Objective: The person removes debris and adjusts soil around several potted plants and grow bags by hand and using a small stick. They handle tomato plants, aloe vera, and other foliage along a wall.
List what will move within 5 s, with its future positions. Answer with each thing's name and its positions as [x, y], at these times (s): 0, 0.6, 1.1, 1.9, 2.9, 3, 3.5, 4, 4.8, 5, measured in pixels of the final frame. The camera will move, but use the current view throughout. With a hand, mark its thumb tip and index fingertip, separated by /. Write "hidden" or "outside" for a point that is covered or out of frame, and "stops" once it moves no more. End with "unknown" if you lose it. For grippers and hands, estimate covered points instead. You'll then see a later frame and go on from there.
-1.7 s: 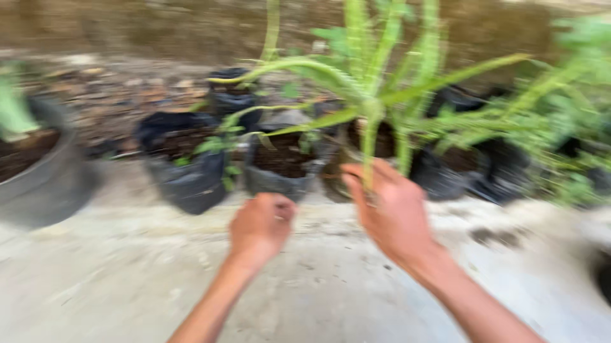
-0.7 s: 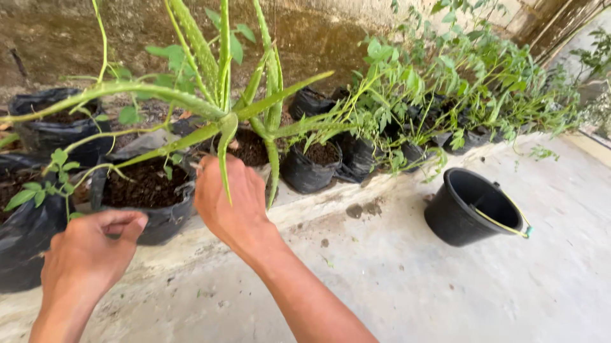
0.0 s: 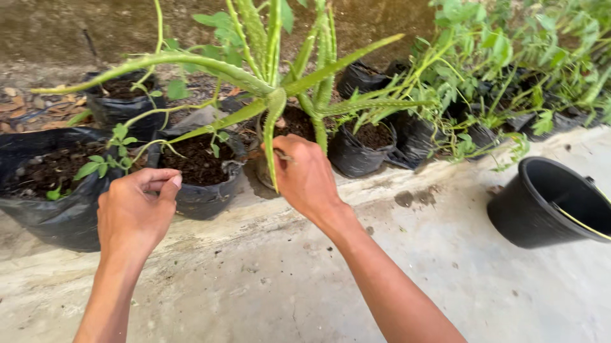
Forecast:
thin wooden stick: [283, 155] [256, 164] [236, 154] [129, 148] [28, 139] [56, 135] [15, 122] outside outside outside
left hand: [177, 183]/[175, 176] [186, 175]/[186, 168] [156, 187]/[161, 182] outside outside outside outside outside outside outside
right hand: [272, 154]/[267, 147] [241, 160]/[240, 158] [239, 153]/[238, 152] [111, 150]/[107, 142] [21, 126]/[39, 132] [55, 127]/[70, 135] [10, 124]/[26, 133] outside outside outside

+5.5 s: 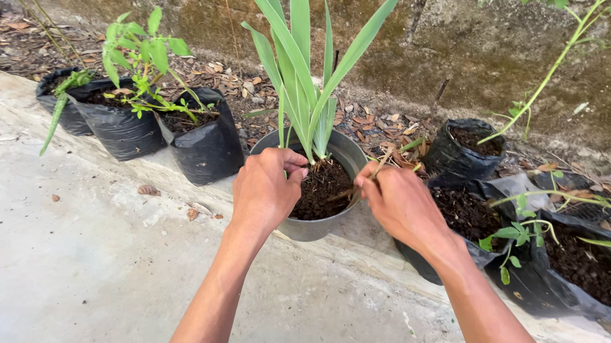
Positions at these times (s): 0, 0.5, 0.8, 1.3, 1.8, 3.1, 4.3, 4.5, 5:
thin wooden stick: [363, 183] [368, 160] [370, 164] [355, 167] [363, 158] [328, 171] [328, 166] [356, 151] [340, 168]
left hand: [300, 173]/[302, 164] [304, 173]/[301, 168] [290, 169]/[289, 160] [282, 170]/[284, 161] [290, 169]/[286, 166] [267, 194]/[265, 188] [263, 171]/[256, 172] [262, 174]/[261, 172] [283, 174]/[279, 170]
right hand: [368, 179]/[362, 187] [366, 161]/[364, 164] [367, 167]/[364, 173] [358, 169]/[352, 173] [363, 159]/[359, 161] [334, 165]/[335, 167] [328, 164]/[326, 174] [348, 155]/[346, 167] [337, 160]/[336, 174]

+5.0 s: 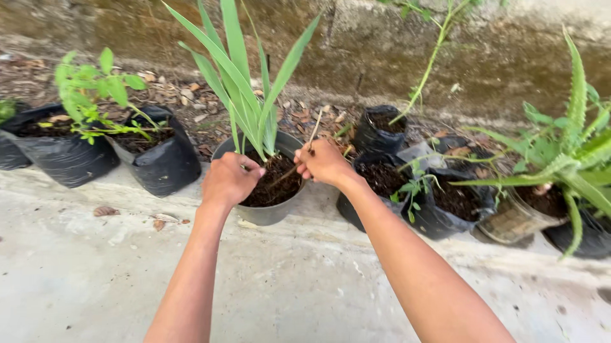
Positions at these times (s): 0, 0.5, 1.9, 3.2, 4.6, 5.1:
thin wooden stick: [302, 160] [305, 169] [531, 129] [354, 71] [182, 157] [143, 162]
left hand: [261, 172]/[256, 169] [264, 174]/[261, 168] [496, 156]/[496, 137] [228, 145]/[225, 133] [87, 131]/[90, 120] [78, 150]/[75, 150]
right hand: [299, 155]/[299, 165] [304, 158]/[303, 168] [528, 120]/[530, 129] [354, 103]/[357, 102] [169, 156]/[169, 149] [136, 154]/[133, 144]

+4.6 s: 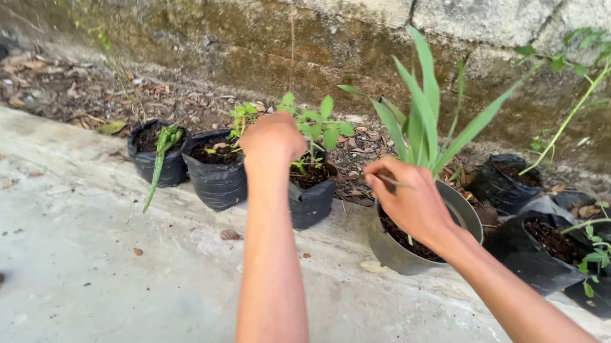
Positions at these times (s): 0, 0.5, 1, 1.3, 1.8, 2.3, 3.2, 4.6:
thin wooden stick: [387, 179] [321, 176] [309, 155] [322, 148] [342, 140] [338, 133] [339, 126] [315, 143]
left hand: [288, 145]/[285, 134] [271, 160]/[266, 160] [264, 173]/[259, 174] [272, 167]/[268, 168] [284, 162]/[278, 164] [287, 162]/[280, 164] [279, 158]/[270, 162] [257, 144]/[257, 147]
right hand: [374, 177]/[371, 170] [315, 168]/[313, 159] [304, 153]/[304, 149] [319, 149]/[316, 147] [346, 141]/[343, 138] [342, 133]/[339, 131] [344, 128]/[340, 125] [310, 143]/[307, 143]

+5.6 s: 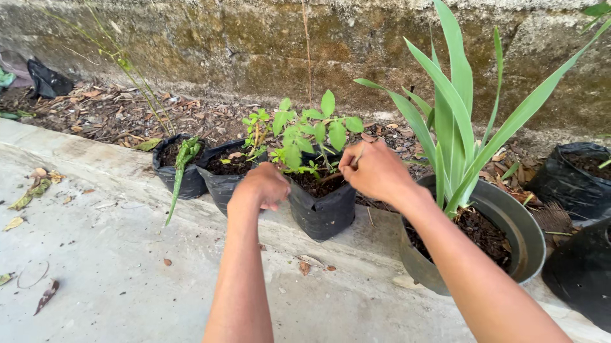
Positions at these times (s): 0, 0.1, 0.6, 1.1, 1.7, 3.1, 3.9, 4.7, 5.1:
thin wooden stick: [347, 168] [351, 166] [345, 168] [356, 167] [346, 173] [370, 157] [362, 155] [369, 65] [283, 83]
left hand: [283, 193]/[283, 197] [280, 193]/[282, 196] [285, 195]/[285, 193] [286, 195]/[287, 196] [291, 193]/[292, 196] [292, 195]/[286, 195] [304, 201]/[297, 202] [223, 210]/[214, 212] [163, 150]/[150, 160]
right hand: [347, 172]/[345, 171] [351, 169]/[349, 169] [345, 172]/[341, 168] [358, 170]/[354, 168] [345, 174]/[343, 171] [371, 161]/[367, 157] [364, 159]/[361, 157] [358, 92]/[357, 101] [280, 82]/[280, 95]

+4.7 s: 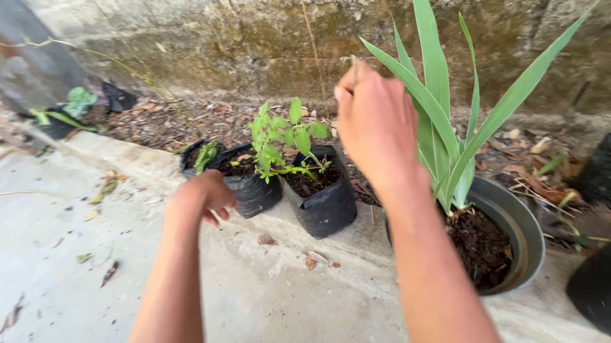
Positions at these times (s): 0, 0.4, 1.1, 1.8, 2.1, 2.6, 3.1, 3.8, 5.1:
thin wooden stick: [353, 65] [263, 90] [241, 167] [208, 162] [205, 142] [234, 141] [270, 146] [273, 150] [260, 155]
small green weed sprig: hidden hidden [274, 159] [274, 159] [274, 159] [274, 159] [274, 159] [264, 135] [249, 135]
left hand: [235, 207]/[228, 208] [176, 153]/[167, 162] [187, 127]/[181, 122] [188, 133]/[191, 124] [207, 146]/[209, 136] [201, 149]/[206, 146] [250, 158]/[253, 155] [253, 139]/[253, 138] [244, 136]/[251, 139]
right hand: [342, 93]/[344, 102] [259, 89]/[263, 101] [243, 169]/[247, 166] [205, 162]/[208, 159] [200, 145]/[202, 143] [230, 145]/[231, 143] [261, 145]/[266, 145] [265, 150]/[272, 146] [258, 156]/[260, 152]

